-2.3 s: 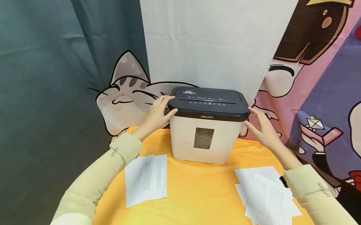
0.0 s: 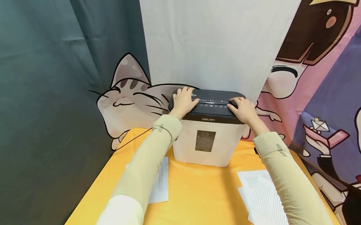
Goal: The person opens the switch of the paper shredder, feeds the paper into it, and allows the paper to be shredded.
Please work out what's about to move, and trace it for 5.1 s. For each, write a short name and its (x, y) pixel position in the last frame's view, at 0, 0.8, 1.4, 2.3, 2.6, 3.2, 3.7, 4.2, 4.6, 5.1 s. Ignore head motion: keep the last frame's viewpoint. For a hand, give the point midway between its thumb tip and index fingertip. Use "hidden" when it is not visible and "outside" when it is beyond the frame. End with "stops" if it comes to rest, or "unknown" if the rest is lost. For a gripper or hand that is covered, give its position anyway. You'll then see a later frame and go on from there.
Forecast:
left hand: (196, 92) (197, 95) (196, 96) (198, 96) (199, 96) (199, 96) (196, 95) (193, 94) (194, 98) (192, 109)

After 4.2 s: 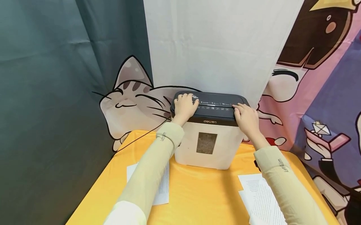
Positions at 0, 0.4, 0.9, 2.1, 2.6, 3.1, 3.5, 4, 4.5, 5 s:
left hand: (195, 96) (196, 100) (194, 111) (178, 136) (166, 147) (157, 162) (153, 171) (153, 169) (156, 166) (157, 166)
right hand: (235, 106) (236, 108) (234, 114) (232, 140) (229, 153) (216, 167) (202, 178) (190, 185) (179, 188) (171, 190)

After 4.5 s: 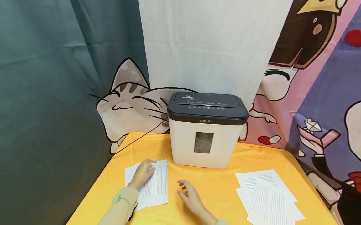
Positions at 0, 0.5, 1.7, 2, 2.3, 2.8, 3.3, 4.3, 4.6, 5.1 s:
printed white paper sheet: (159, 182) (159, 182) (159, 182) (159, 179) (160, 183) (165, 184) (172, 189) (181, 189) (182, 184) (184, 178)
left hand: (154, 167) (154, 168) (150, 169) (147, 166) (148, 162) (151, 164) (159, 174) (168, 180) (168, 179) (170, 176)
right hand: (177, 188) (169, 191) (167, 192) (170, 189) (174, 188) (183, 183) (190, 182) (198, 179) (201, 178) (203, 181)

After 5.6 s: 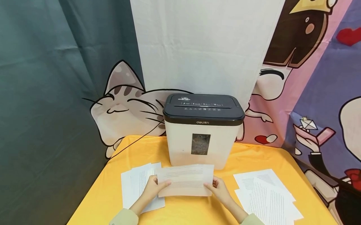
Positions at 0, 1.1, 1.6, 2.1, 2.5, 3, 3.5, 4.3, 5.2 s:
printed white paper sheet: (185, 181) (190, 174) (194, 164) (200, 148) (201, 135) (204, 116) (205, 102) (205, 95) (204, 94)
left hand: (170, 181) (172, 172) (170, 167) (179, 144) (176, 138) (178, 115) (179, 100) (182, 93) (185, 92)
right hand: (203, 183) (210, 176) (216, 169) (224, 153) (227, 141) (230, 119) (230, 104) (228, 97) (226, 98)

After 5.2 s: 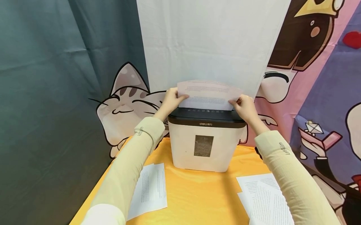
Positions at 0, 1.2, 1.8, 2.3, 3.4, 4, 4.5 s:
left hand: (189, 94) (187, 97) (182, 96) (182, 99) (185, 103) (184, 108) (183, 115)
right hand: (230, 100) (234, 104) (233, 105) (234, 107) (231, 107) (231, 109) (231, 111)

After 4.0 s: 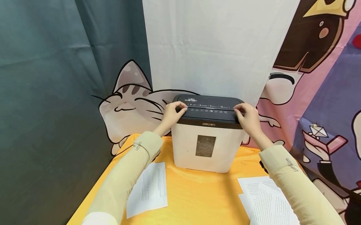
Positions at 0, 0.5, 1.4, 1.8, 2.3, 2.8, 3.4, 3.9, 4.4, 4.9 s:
left hand: (187, 108) (186, 115) (179, 131) (173, 142) (169, 153) (162, 161) (156, 160) (157, 164) (154, 166) (152, 171)
right hand: (235, 109) (235, 112) (225, 129) (220, 142) (212, 155) (192, 168) (167, 194) (162, 203) (165, 194) (167, 196)

